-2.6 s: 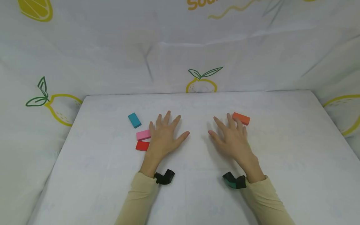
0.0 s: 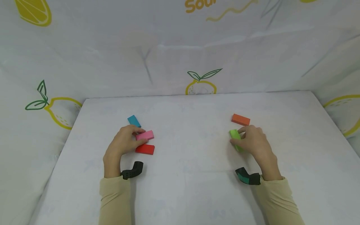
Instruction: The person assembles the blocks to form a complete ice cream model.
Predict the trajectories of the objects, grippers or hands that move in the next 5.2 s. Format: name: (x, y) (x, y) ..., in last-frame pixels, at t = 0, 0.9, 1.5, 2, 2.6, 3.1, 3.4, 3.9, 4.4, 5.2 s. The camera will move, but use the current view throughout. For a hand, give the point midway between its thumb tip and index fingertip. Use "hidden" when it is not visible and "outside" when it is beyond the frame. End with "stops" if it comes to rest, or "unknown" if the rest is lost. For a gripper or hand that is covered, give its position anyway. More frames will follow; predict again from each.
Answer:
pink block: (145, 136) (157, 131) (170, 130) (178, 131) (184, 134) (189, 137) stops
lime green block: (236, 139) (219, 141) (204, 148) (197, 152) (193, 153) stops
left hand: (148, 137) (161, 133) (174, 131) (182, 132) (189, 135) (193, 138) stops
right hand: (240, 139) (222, 140) (207, 147) (200, 151) (195, 154) stops

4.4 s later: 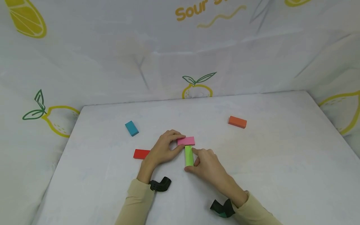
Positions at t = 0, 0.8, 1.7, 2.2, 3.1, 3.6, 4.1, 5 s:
right hand: (192, 161) (192, 160) (192, 161) (192, 160) (229, 117) (244, 118) (243, 122) (238, 124)

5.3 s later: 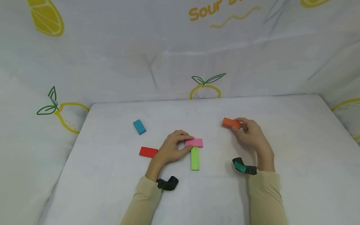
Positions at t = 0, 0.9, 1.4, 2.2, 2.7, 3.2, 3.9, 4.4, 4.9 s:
orange block: (231, 123) (212, 129) (209, 132) (207, 134) (205, 135) (205, 135) (203, 135) (200, 135) (197, 135)
right hand: (238, 125) (219, 130) (216, 134) (214, 136) (212, 137) (216, 135) (213, 136) (209, 136) (207, 136)

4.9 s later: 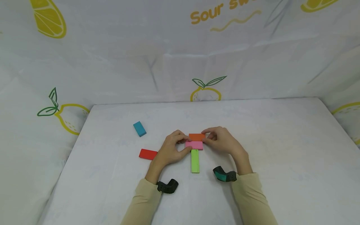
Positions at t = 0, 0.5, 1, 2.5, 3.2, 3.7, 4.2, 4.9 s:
left hand: (195, 146) (195, 145) (195, 146) (194, 147) (170, 151) (157, 153) (152, 155) (153, 155)

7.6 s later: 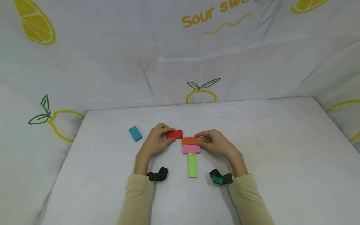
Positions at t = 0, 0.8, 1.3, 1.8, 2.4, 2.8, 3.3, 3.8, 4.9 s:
red block: (175, 134) (176, 135) (176, 135) (179, 134) (187, 134) (188, 134) (189, 133) (189, 135) (190, 138)
left hand: (179, 136) (171, 133) (173, 135) (176, 134) (184, 134) (185, 134) (186, 134) (186, 135) (187, 138)

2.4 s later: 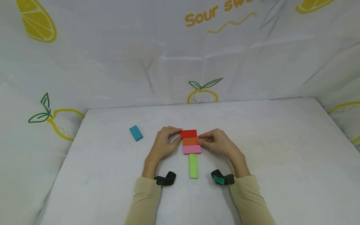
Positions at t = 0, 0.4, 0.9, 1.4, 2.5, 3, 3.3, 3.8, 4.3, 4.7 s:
left hand: (185, 134) (186, 134) (187, 134) (187, 135) (188, 138) (187, 137) (179, 129) (151, 129) (140, 133) (141, 135)

